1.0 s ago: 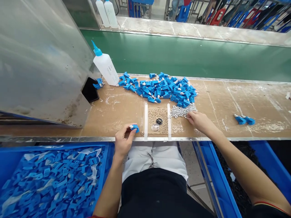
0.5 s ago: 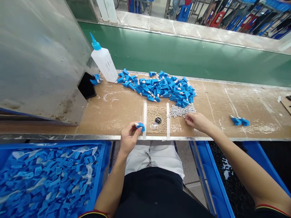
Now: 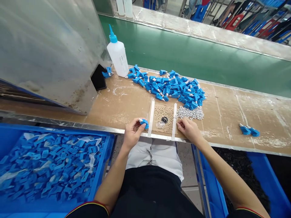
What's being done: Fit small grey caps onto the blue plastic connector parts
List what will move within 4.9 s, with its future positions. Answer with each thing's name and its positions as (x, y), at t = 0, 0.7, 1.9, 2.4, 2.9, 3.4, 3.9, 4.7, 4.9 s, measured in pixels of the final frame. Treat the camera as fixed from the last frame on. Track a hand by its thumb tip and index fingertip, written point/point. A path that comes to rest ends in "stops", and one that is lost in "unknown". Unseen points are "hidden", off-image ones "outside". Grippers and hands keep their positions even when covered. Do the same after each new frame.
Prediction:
blue plastic connector with white tip: (145, 123) (144, 123) (147, 131) (150, 135) (151, 138) (161, 141) (166, 128) hidden hidden
blue plastic connector with white tip: (159, 97) (159, 97) (159, 97) (159, 97) (159, 97) (159, 97) (159, 97) (155, 101) (153, 102)
left hand: (145, 124)/(145, 121) (144, 124)/(145, 121) (147, 132)/(146, 127) (152, 137)/(151, 131) (152, 139)/(155, 136) (163, 145)/(163, 135) (170, 129)/(171, 123) (155, 99)/(157, 98) (156, 105)/(151, 103)
right hand: (178, 123)/(178, 126) (178, 122)/(177, 125) (158, 129)/(158, 133) (155, 134)/(154, 137) (156, 138)/(154, 142) (163, 144)/(162, 140) (168, 131)/(171, 123) (200, 121)/(199, 123) (192, 120)/(191, 123)

